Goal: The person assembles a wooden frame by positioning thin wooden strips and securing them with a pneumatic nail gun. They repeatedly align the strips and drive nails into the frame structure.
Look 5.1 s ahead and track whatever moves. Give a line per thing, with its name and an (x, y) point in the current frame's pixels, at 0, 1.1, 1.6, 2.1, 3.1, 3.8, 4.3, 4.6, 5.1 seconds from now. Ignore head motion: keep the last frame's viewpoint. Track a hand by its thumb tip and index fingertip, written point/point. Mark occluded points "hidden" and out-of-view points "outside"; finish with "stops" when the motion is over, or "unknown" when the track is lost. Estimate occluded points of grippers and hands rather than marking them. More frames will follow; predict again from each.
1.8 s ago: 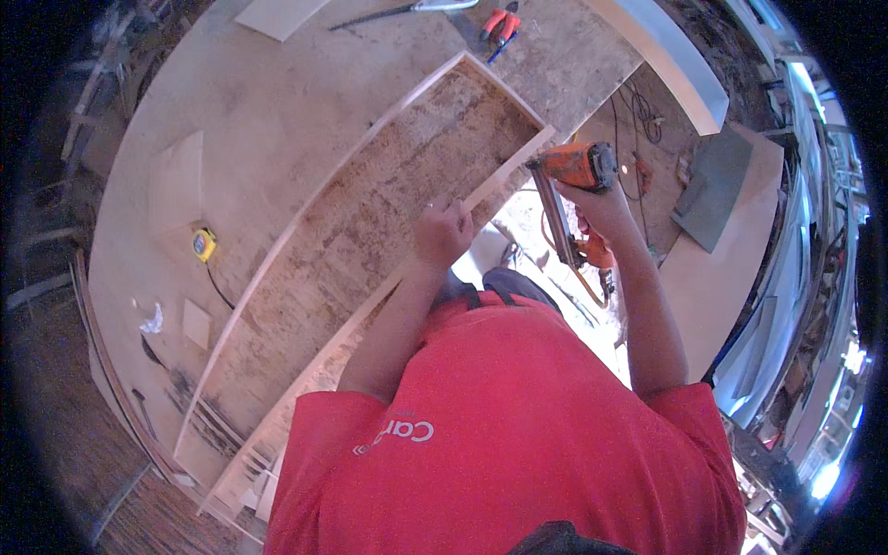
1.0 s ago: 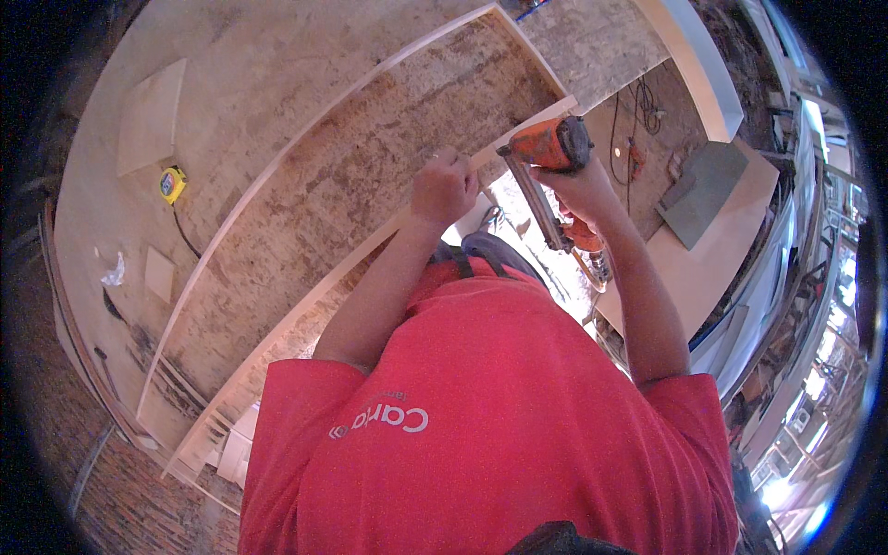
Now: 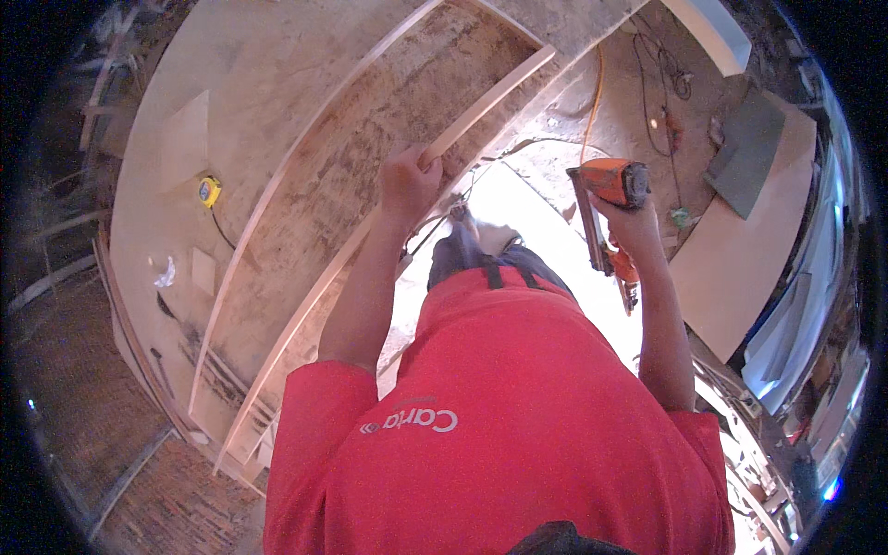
orange pneumatic nail gun: (606, 186) (531, 132) (500, 122) (501, 117) (550, 185) (540, 186) (482, 154) (470, 148) (462, 143)
long wooden frame: (354, 243) (360, 245) (372, 238) (371, 242) (352, 234) (345, 228) (340, 269) (344, 269) (348, 265)
left hand: (436, 160)/(427, 156) (448, 161)/(439, 158) (451, 161)/(442, 161) (452, 160)/(445, 158) (410, 193)/(403, 183) (408, 190)/(402, 183) (419, 194)/(414, 181) (423, 194)/(416, 181) (426, 190)/(419, 178)
right hand: (594, 200)/(602, 201) (514, 150)/(528, 140) (483, 145)/(501, 132) (487, 143)/(502, 130) (532, 198)/(548, 201) (521, 203)/(538, 202) (461, 178)/(487, 171) (451, 175)/(476, 164) (444, 175)/(472, 159)

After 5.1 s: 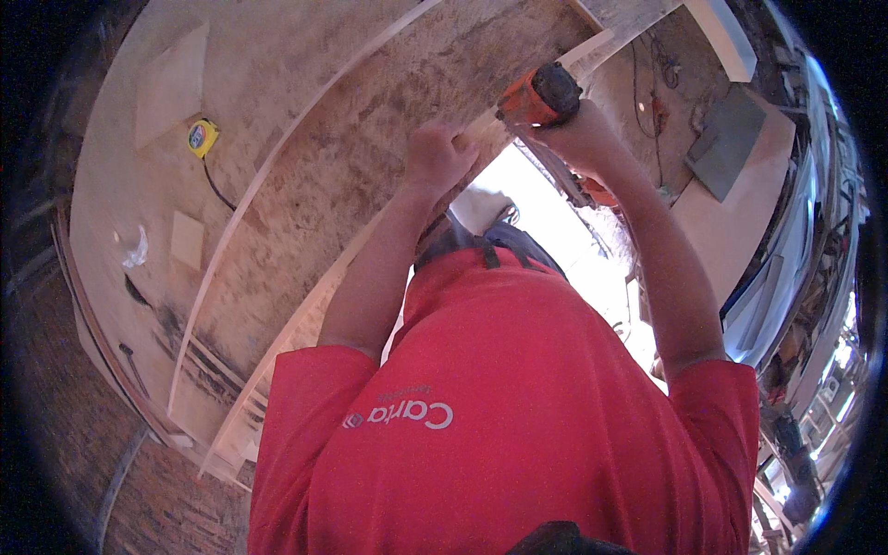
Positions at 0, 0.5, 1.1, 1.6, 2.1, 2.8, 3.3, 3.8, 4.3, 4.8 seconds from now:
orange pneumatic nail gun: (536, 101) (607, 196) (631, 276) (621, 267) (536, 147) (520, 126) (517, 122) (507, 121) (598, 260) (618, 287)
long wooden frame: (375, 225) (355, 236) (397, 160) (400, 162) (346, 248) (353, 249) (355, 249) (356, 241) (386, 166) (416, 139)
left hand: (471, 146)/(462, 133) (443, 165)/(426, 142) (401, 171)/(385, 155) (408, 174)/(397, 158) (430, 180)/(424, 165) (436, 180)/(428, 169) (436, 179)/(427, 169) (440, 176)/(431, 162) (463, 146)/(443, 95) (427, 147)/(409, 110)
right hand: (519, 130)/(537, 119) (592, 208)/(601, 207) (622, 284)/(623, 278) (611, 271)/(610, 271) (514, 170)/(531, 176) (500, 151)/(521, 152) (507, 155)/(519, 135) (496, 155)/(512, 145) (580, 268)/(590, 266) (605, 292)/(608, 293)

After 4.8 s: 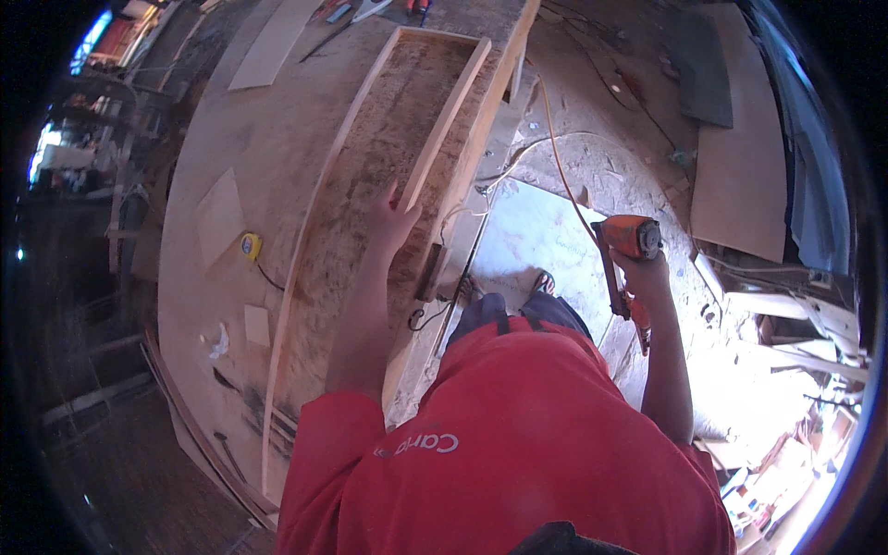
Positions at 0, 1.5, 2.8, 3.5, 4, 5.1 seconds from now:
orange pneumatic nail gun: (627, 240) (433, 186) (424, 185) (432, 185) (623, 285) (785, 215)
long wooden frame: (405, 203) (376, 334) (378, 330) (372, 335) (391, 254) (366, 268)
left hand: (414, 205)/(392, 184) (407, 259)/(401, 248) (406, 257)/(399, 254) (403, 257)/(396, 252) (396, 273)/(380, 257) (508, 281)/(502, 269)
right hand: (614, 251)/(624, 254) (431, 211)/(449, 204) (423, 212)/(439, 201) (432, 213)/(448, 199) (611, 280)/(617, 274) (738, 223)/(749, 208)

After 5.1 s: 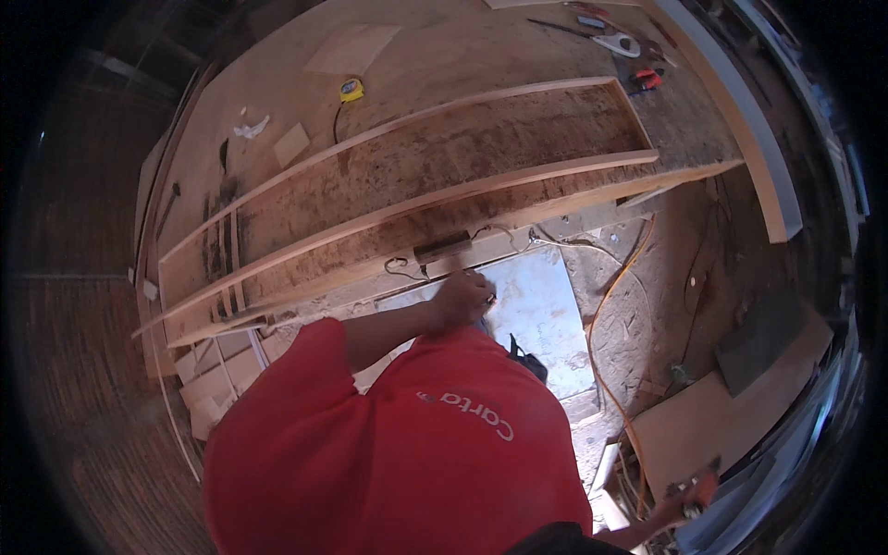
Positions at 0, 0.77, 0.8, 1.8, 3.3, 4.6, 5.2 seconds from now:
orange pneumatic nail gun: (698, 490) hidden hidden (836, 410) (790, 270) (649, 87) (697, 123)
long wooden frame: (402, 208) (402, 208) (402, 208) (402, 208) (402, 208) (402, 208) (478, 212)
left hand: (489, 308)/(495, 296) (613, 336)/(611, 325) (617, 335)/(615, 324) (652, 264)/(644, 258) (611, 392)/(603, 397) (478, 321)/(461, 321) (480, 216)/(473, 190)
right hand: (665, 456)/(683, 457) (741, 432)/(749, 425) (742, 432)/(750, 425) (797, 377)/(797, 373) (793, 287)/(790, 275) (675, 125)/(674, 108) (685, 168)/(689, 162)

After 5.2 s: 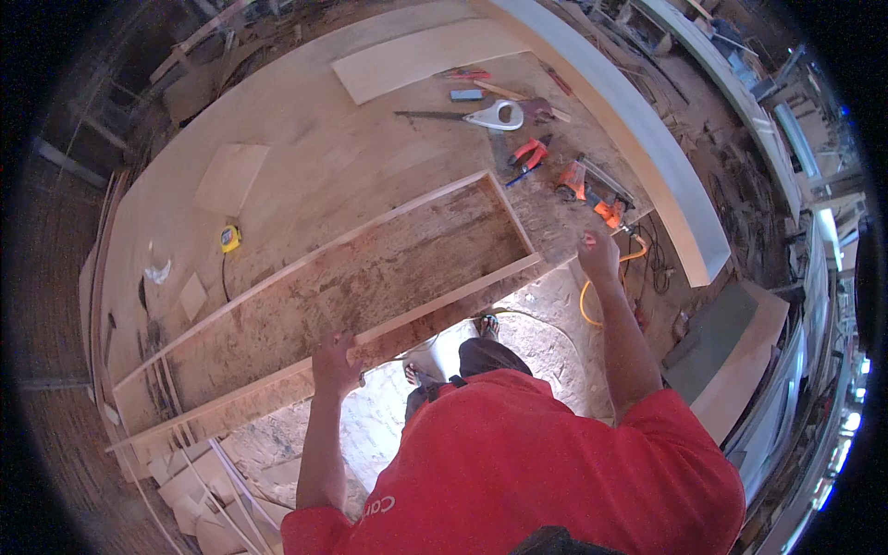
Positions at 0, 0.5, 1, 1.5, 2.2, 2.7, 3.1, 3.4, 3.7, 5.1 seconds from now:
orange pneumatic nail gun: (586, 189) (586, 189) (586, 189) (586, 189) (586, 189) (592, 189) (665, 255) (662, 267) (652, 277) (555, 248)
long wooden frame: (368, 334) (369, 340) (383, 349) (365, 360) (416, 331) (416, 318) (493, 267) (492, 261) (455, 282) (408, 304)
red-handled pliers: (531, 151) (526, 151) (520, 139) (509, 140) (472, 123) (472, 123) (472, 123) (472, 123) (472, 123) hidden
blue pen: (520, 176) (520, 176) (498, 154) (494, 159) (460, 135) (460, 135) (460, 135) (460, 135) (460, 135) hidden
left hand: (362, 356)/(349, 334) (354, 352)/(349, 349) (375, 357)/(369, 357) (390, 358)/(387, 351) (400, 347)/(398, 343) (396, 336)/(394, 328) (480, 282)/(476, 278) (528, 252)/(522, 246) (508, 269)/(501, 243) (471, 277)/(469, 274)
right hand: (575, 240)/(581, 230) (500, 170)/(521, 173) (496, 146)/(503, 151) (502, 150)/(507, 149) (569, 171)/(576, 169) (596, 219)/(606, 201) (649, 287)/(665, 273) (647, 302)/(664, 280) (639, 308)/(647, 295) (548, 264)/(556, 265)

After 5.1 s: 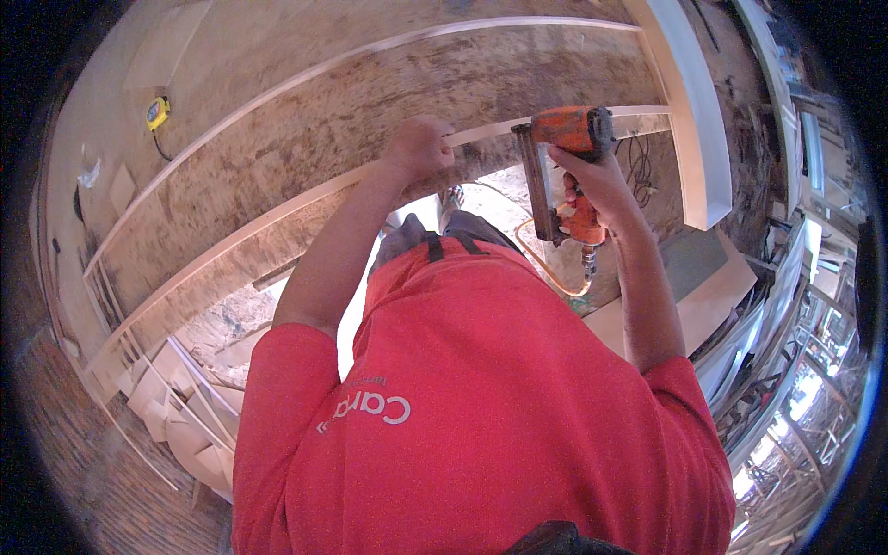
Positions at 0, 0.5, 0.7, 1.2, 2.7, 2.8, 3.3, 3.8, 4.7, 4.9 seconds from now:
orange pneumatic nail gun: (566, 137) (524, 128) (520, 126) (509, 120) (498, 158) (489, 157) (441, 154) (434, 149) (411, 154) (409, 157)
long wooden frame: (364, 172) (366, 172) (366, 174) (369, 171) (317, 194) stops
left hand: (446, 145)/(444, 141) (450, 154)/(445, 147) (451, 153)/(446, 148) (452, 154)/(446, 148) (393, 172)/(390, 165) (394, 172)/(390, 168) stops
right hand: (549, 151)/(557, 155) (519, 153)/(532, 155) (519, 152)/(530, 150) (518, 148)/(526, 133) (512, 170)/(525, 174) (505, 170)/(517, 174) (471, 167)/(487, 163) (470, 165)/(487, 156) (452, 170)/(472, 159) (453, 170)/(472, 159)

